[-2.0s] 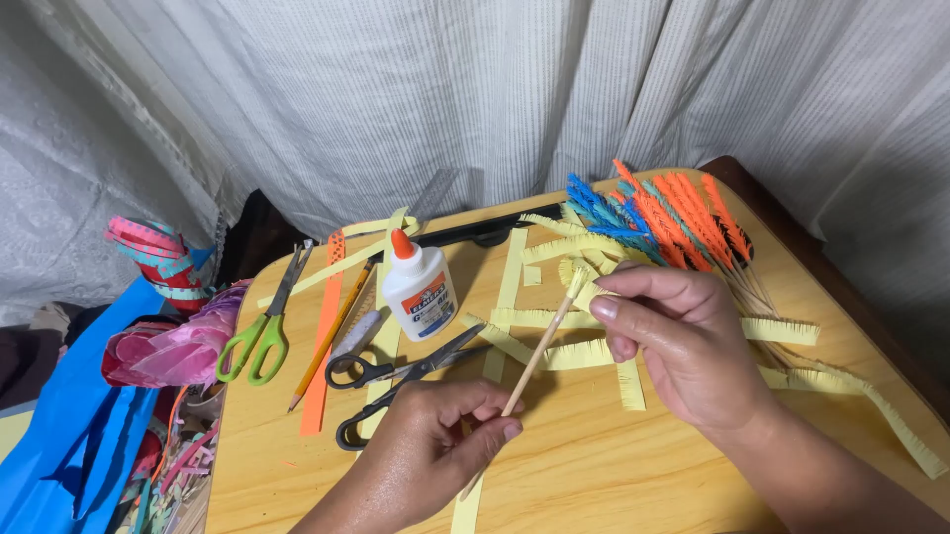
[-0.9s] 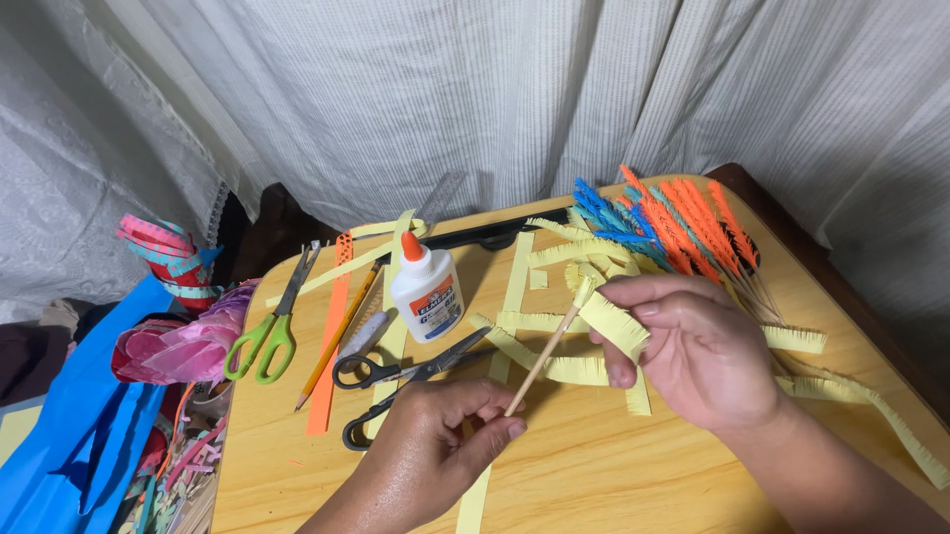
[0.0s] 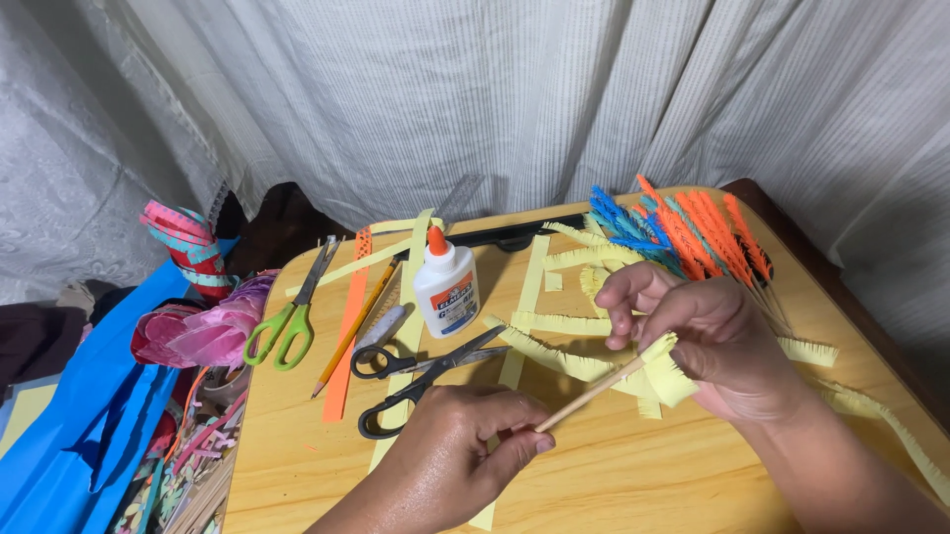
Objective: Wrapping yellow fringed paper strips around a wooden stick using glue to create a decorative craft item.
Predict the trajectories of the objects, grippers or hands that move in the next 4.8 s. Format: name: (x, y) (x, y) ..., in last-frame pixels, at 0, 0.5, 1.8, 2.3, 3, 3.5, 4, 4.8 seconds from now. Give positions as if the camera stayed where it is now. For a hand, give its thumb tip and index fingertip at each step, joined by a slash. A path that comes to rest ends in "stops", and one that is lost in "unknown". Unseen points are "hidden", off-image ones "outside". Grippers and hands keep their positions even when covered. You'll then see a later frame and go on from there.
wooden stick: (572, 408) (569, 405) (553, 389) (552, 386) (549, 382) (577, 349) (580, 328) (578, 356)
yellow fringed paper strip: (616, 378) (619, 389) (610, 379) (609, 376) (606, 371) (624, 361) (626, 436) (528, 434)
left hand: (552, 439)/(545, 440) (548, 426)/(545, 425) (541, 408)/(525, 420) (542, 404)/(523, 414) (542, 402)/(528, 405) (615, 450)/(605, 355) outside/(603, 524) (523, 434)/(543, 397)
right hand: (676, 356)/(644, 348) (673, 366)/(643, 349) (648, 337)/(641, 326) (640, 332)/(639, 321) (633, 323)/(612, 309) (653, 314)/(632, 295) (661, 282)/(648, 264) (618, 334)/(594, 323)

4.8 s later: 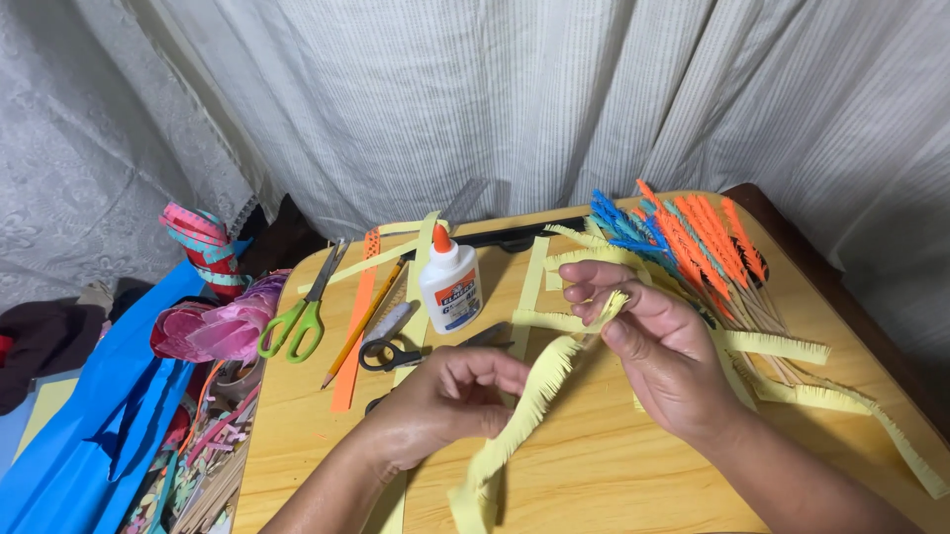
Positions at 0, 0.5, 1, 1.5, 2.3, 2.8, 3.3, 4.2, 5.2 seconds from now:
wooden stick: (572, 349) (552, 400) (551, 394) (543, 382) (539, 366) (535, 362) (537, 364) (546, 377) (550, 384)
yellow fringed paper strip: (522, 420) (607, 425) (624, 436) (619, 426) (620, 434) (620, 435) (630, 431) (618, 435) (612, 447)
left hand: (520, 423)/(539, 388) (548, 428)/(566, 411) (549, 420)/(563, 403) (543, 403)/(548, 393) (531, 387)/(543, 378) (526, 382)/(532, 376) (527, 383)/(534, 382) (534, 393)/(544, 391) (539, 397)/(541, 390)
right hand: (608, 326)/(586, 316) (614, 327)/(581, 321) (613, 319)/(576, 317) (610, 317)/(585, 298) (614, 311)/(592, 303) (629, 305)/(603, 284) (625, 314)/(604, 294) (620, 326)/(605, 315) (633, 337)/(601, 327)

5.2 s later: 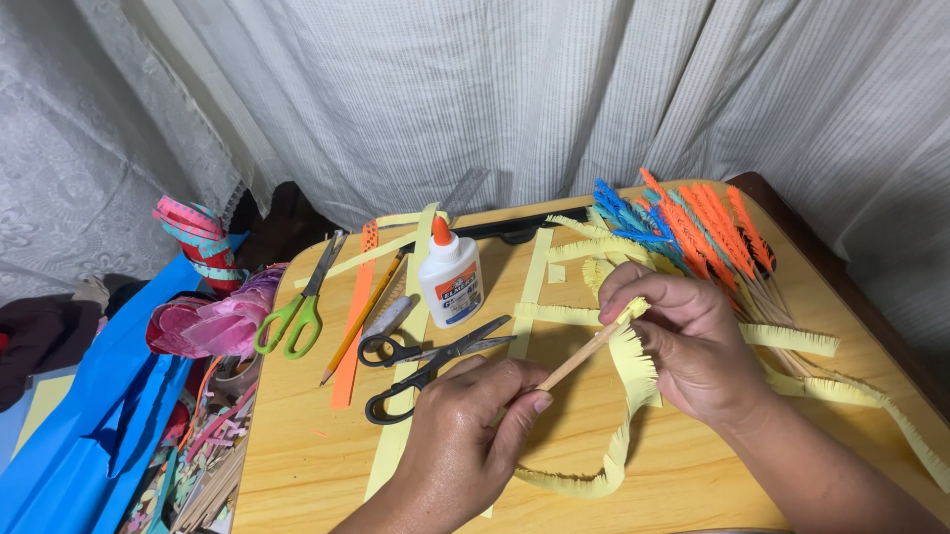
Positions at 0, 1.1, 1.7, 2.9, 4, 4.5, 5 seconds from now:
wooden stick: (554, 380) (553, 380) (559, 378) (554, 380) (541, 381) (528, 362) (503, 318)
yellow fringed paper strip: (617, 445) (618, 432) (615, 443) (613, 444) (605, 444) (593, 404) (571, 344)
left hand: (543, 393)/(545, 386) (550, 396)/(538, 392) (549, 397)/(551, 381) (548, 398)/(535, 401) (546, 390)/(524, 393) (546, 387)/(517, 386) (497, 346)/(493, 354)
right hand: (640, 332)/(606, 321) (627, 319)/(602, 325) (638, 334)/(614, 322) (634, 331)/(604, 312) (612, 325)/(597, 310) (605, 282)/(581, 269) (548, 237)/(526, 224)

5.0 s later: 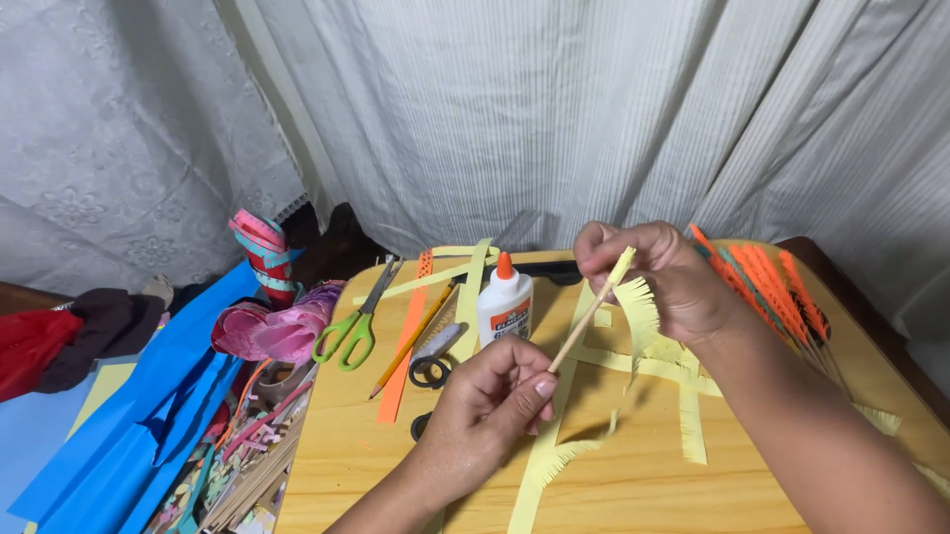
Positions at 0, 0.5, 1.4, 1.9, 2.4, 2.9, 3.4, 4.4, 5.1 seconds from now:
wooden stick: (563, 353) (540, 338) (529, 332) (528, 325) (528, 326) (532, 327) (524, 326) (519, 331) (526, 323)
yellow fringed paper strip: (628, 386) (619, 368) (622, 362) (614, 355) (615, 356) (617, 349) (614, 352) (616, 355) (612, 342)
left hand: (554, 380)/(549, 387) (537, 360)/(525, 366) (525, 354)/(527, 358) (517, 348)/(530, 345) (517, 348)/(525, 345) (521, 351)/(527, 348) (517, 349)/(521, 343) (518, 345)/(524, 347) (514, 342)/(529, 331)
right hand: (612, 282)/(590, 267) (633, 257)/(579, 276) (582, 269)/(585, 278) (579, 265)/(584, 266) (586, 270)/(583, 265) (595, 284)/(584, 268) (612, 282)/(590, 274) (595, 283)/(572, 269) (585, 273)/(574, 259)

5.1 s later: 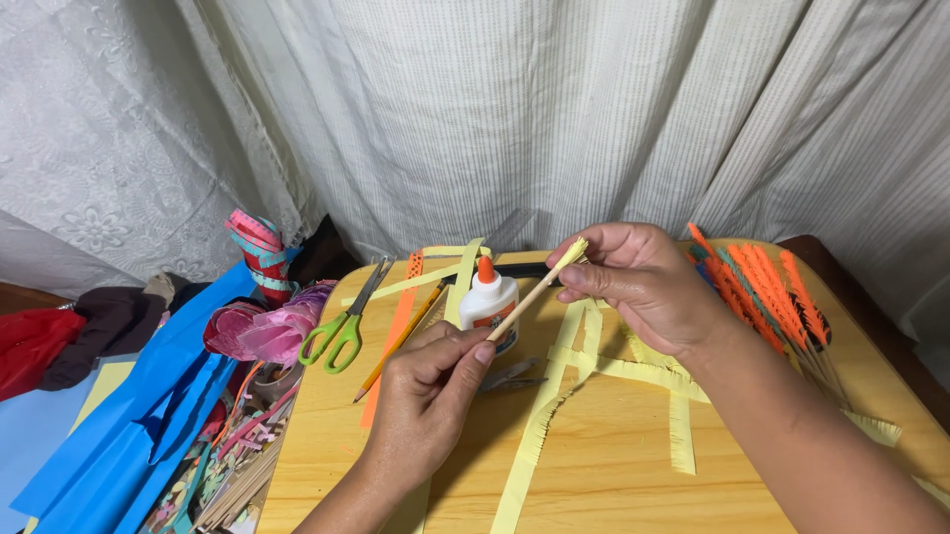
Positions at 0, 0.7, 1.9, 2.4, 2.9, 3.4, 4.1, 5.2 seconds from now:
yellow fringed paper strip: (591, 349) (588, 346) (587, 346) (584, 344) (571, 345) (569, 346) (588, 350) (563, 349)

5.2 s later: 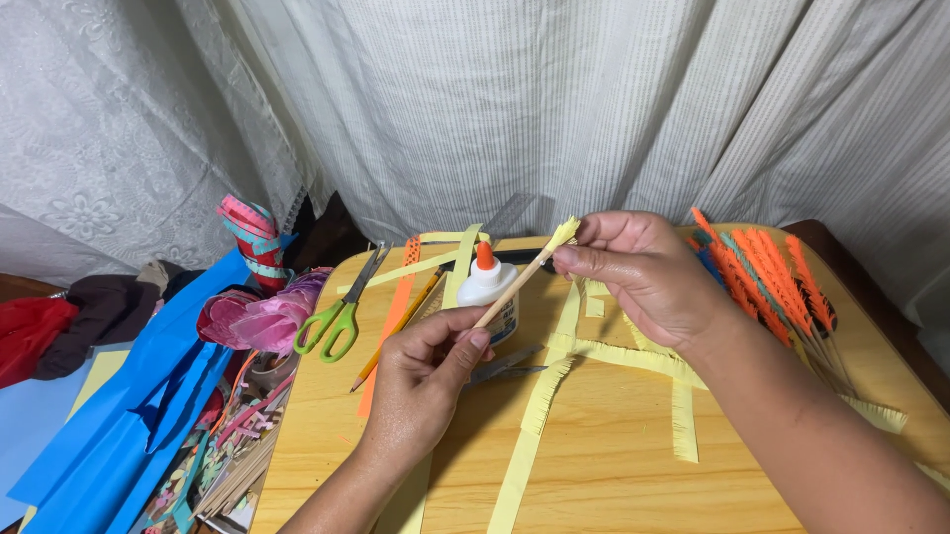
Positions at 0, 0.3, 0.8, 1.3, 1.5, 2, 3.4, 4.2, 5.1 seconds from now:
yellow fringed paper strip: (564, 338) (564, 339) (563, 336) (564, 336) (563, 336) (562, 332) (565, 333) (568, 324) (570, 311)
left hand: (483, 333)/(499, 317) (476, 329)/(492, 314) (472, 326)/(486, 307) (477, 329)/(483, 305) (479, 331)/(483, 309) (492, 340)/(505, 318) (490, 338)/(494, 324) (484, 332)/(495, 318) (476, 328)/(482, 310)
right hand: (560, 259)/(562, 260) (560, 259)/(561, 261) (563, 267)/(559, 252) (559, 265)/(555, 251) (554, 268)/(553, 255) (554, 255)/(556, 255) (553, 264)/(553, 259) (553, 254)/(557, 188) (559, 265)/(565, 172)

